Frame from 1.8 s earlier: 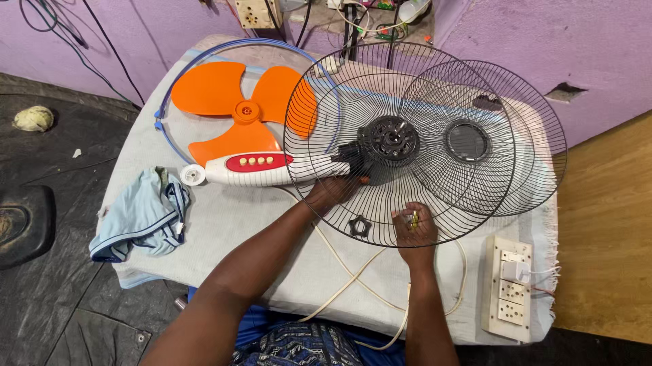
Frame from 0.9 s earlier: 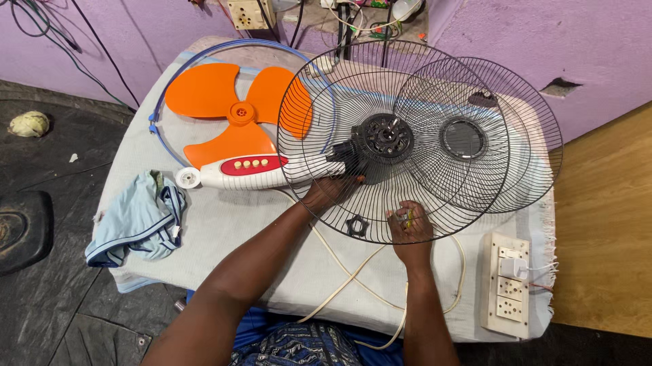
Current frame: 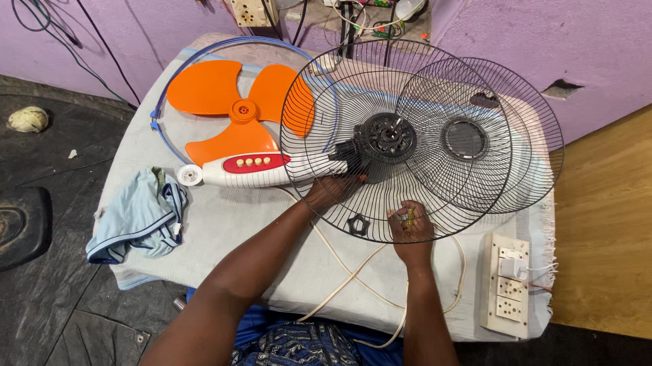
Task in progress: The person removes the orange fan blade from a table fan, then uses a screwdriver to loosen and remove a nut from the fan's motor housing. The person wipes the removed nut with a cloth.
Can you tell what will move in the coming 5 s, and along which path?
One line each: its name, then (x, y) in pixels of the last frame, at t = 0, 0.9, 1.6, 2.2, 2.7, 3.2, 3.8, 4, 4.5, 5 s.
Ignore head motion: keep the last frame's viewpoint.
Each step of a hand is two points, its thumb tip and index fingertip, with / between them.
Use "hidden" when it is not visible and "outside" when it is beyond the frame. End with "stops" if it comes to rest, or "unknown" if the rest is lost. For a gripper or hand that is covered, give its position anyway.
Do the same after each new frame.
yellow screwdriver: (411, 217) (413, 215) (412, 217) (409, 213) (436, 220) (402, 212) (356, 203) (353, 203) (351, 202) (346, 196)
left hand: (340, 165)/(360, 174) (349, 188)/(360, 165) (353, 183)/(366, 169) (352, 182)/(364, 169) (345, 186)/(353, 174) (335, 177)/(335, 173) (330, 179)/(341, 173) (327, 174)/(340, 174) (328, 172)/(338, 175) (333, 177)/(342, 177)
right hand: (390, 212)/(402, 205) (395, 211)/(412, 202) (394, 212)/(405, 204) (408, 213)/(407, 204) (442, 212)/(454, 211) (411, 219)/(418, 215) (355, 215)/(364, 214) (352, 207)/(360, 210) (348, 198)/(352, 195) (344, 199)/(348, 192)

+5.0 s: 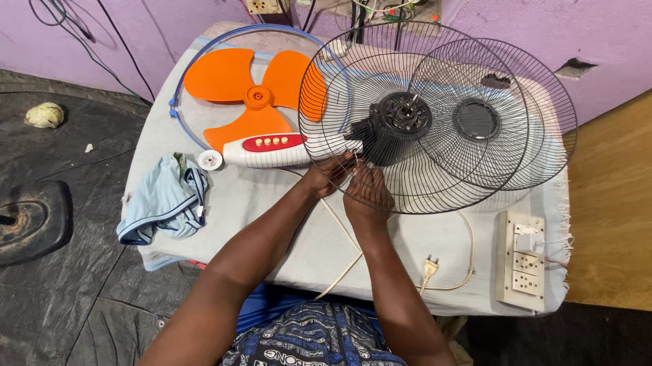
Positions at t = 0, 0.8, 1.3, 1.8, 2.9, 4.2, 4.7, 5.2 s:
yellow screwdriver: (361, 170) (359, 168) (366, 176) (361, 175) (362, 172) (365, 179) (367, 190) (442, 216)
right hand: (358, 172)/(362, 166) (359, 168)/(359, 166) (363, 168)/(365, 162) (359, 170)/(361, 164) (359, 174)/(363, 166) (357, 169)/(360, 160) (357, 184)/(358, 176) (469, 197)/(443, 188)

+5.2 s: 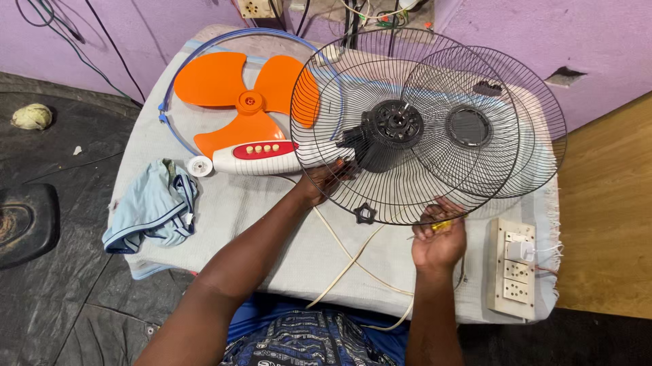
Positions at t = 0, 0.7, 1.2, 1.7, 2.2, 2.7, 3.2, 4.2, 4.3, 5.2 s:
yellow screwdriver: (436, 227) (439, 221) (440, 221) (432, 229) (435, 227) (425, 228) (420, 225) (374, 199) (373, 196) (374, 193)
right hand: (463, 208)/(437, 198) (443, 204)/(457, 184) (446, 203)/(455, 184) (443, 212)/(445, 194) (457, 207)/(447, 190) (452, 213)/(431, 197) (456, 220)/(420, 200) (381, 206)/(380, 198) (380, 202)/(377, 193) (382, 202)/(390, 189)

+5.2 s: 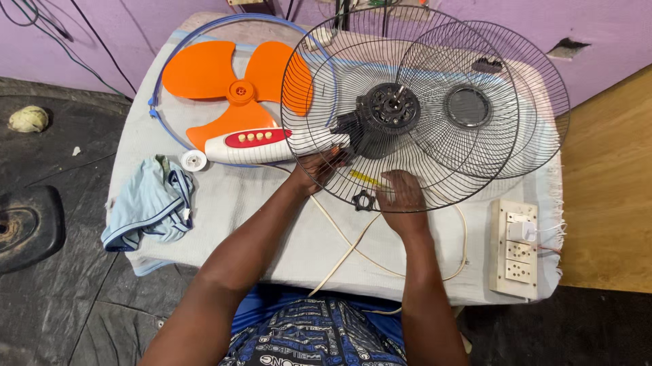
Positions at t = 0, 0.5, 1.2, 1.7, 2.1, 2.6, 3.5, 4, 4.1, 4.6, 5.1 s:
light blue cloth with navy trim: (150, 205) (150, 205) (150, 205) (155, 198) (191, 208) (368, 236) (452, 228) (437, 225) (425, 228) (396, 273) (413, 186)
black star-shaped plastic nut: (364, 200) (364, 200) (364, 200) (364, 200) (364, 200) (364, 200) (367, 199) (362, 198) (359, 204) (346, 253) (362, 143)
left hand: (333, 149)/(338, 147) (349, 166)/(347, 162) (313, 227)/(310, 204) (151, 207)/(133, 189) (181, 224)/(175, 211) (362, 260)/(370, 236) (366, 219)/(363, 187) (358, 209)/(358, 185) (357, 215)/(357, 193) (341, 278)/(335, 258) (343, 150)/(348, 118)
right hand: (379, 189)/(386, 175) (368, 219)/(378, 206) (369, 216)/(378, 206) (368, 216)/(377, 206) (371, 215)/(381, 205) (384, 225)/(366, 221) (466, 226)/(474, 212) (459, 220)/(450, 223) (438, 230)/(437, 222) (418, 296)/(417, 269) (467, 161)/(463, 149)

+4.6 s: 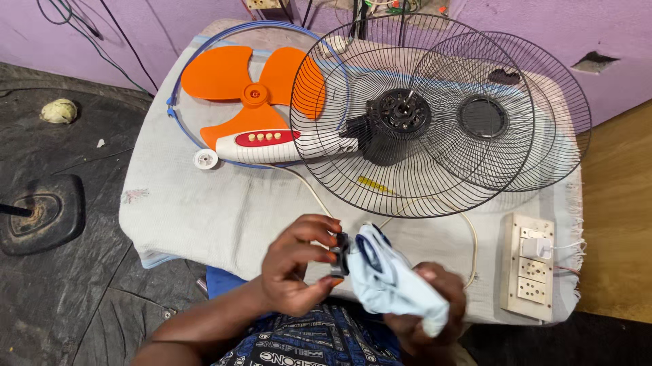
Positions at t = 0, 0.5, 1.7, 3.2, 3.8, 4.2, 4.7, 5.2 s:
light blue cloth with navy trim: (392, 280) (414, 193) (346, 193) (386, 152) (410, 160) (388, 173) (397, 172) (392, 164)
black star-shaped plastic nut: (339, 254) (362, 146) (353, 129) (372, 132) (376, 142) (368, 126) (379, 141) (383, 147)
left hand: (335, 279)/(328, 258) (343, 152)/(351, 121) (340, 143)/(353, 103) (359, 147)/(375, 107) (344, 141)/(380, 108) (345, 125)/(356, 110) (369, 137)/(372, 134) (381, 147)/(396, 123)
right hand: (411, 305)/(413, 277) (469, 169)/(466, 158) (375, 164)/(372, 145) (403, 148)/(392, 122) (404, 168)/(403, 156) (401, 162)/(404, 148) (414, 158)/(427, 149) (389, 161)/(388, 146)

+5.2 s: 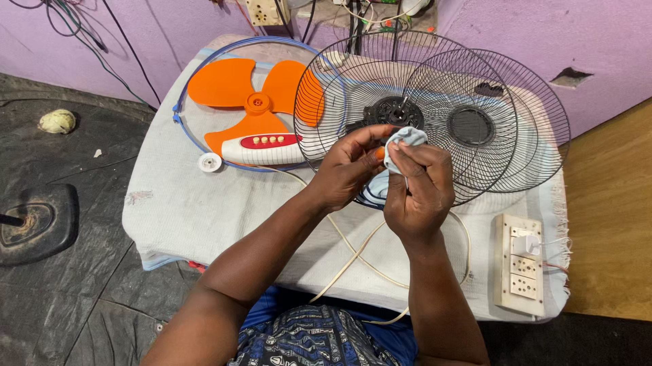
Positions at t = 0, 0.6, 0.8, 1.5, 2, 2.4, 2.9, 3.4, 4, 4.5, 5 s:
light blue cloth with navy trim: (394, 161) (406, 168) (391, 168) (380, 214) (384, 216) (370, 237) (393, 250) (399, 239) (395, 257) (394, 232) (398, 213)
black star-shaped plastic nut: (382, 150) (376, 150) (378, 157) (387, 182) (396, 172) (389, 195) (402, 198) (399, 192) (398, 213) (361, 166) (368, 172)
left hand: (381, 150)/(393, 128) (361, 151)/(381, 133) (368, 157)/(384, 139) (377, 194)/(398, 162) (388, 202)/(397, 149) (383, 218)/(398, 176) (384, 220)/(420, 171) (418, 225)/(392, 170) (390, 229)/(414, 196) (358, 186)/(367, 144) (365, 195)/(373, 146)
right hand: (390, 160)/(389, 146) (426, 161)/(418, 142) (393, 170)/(386, 156) (401, 189)/(385, 182) (404, 194)/(396, 179) (409, 207)/(389, 192) (425, 208)/(406, 192) (423, 206)/(405, 192) (425, 215)/(403, 195) (428, 199)/(419, 185) (432, 194)/(436, 176)

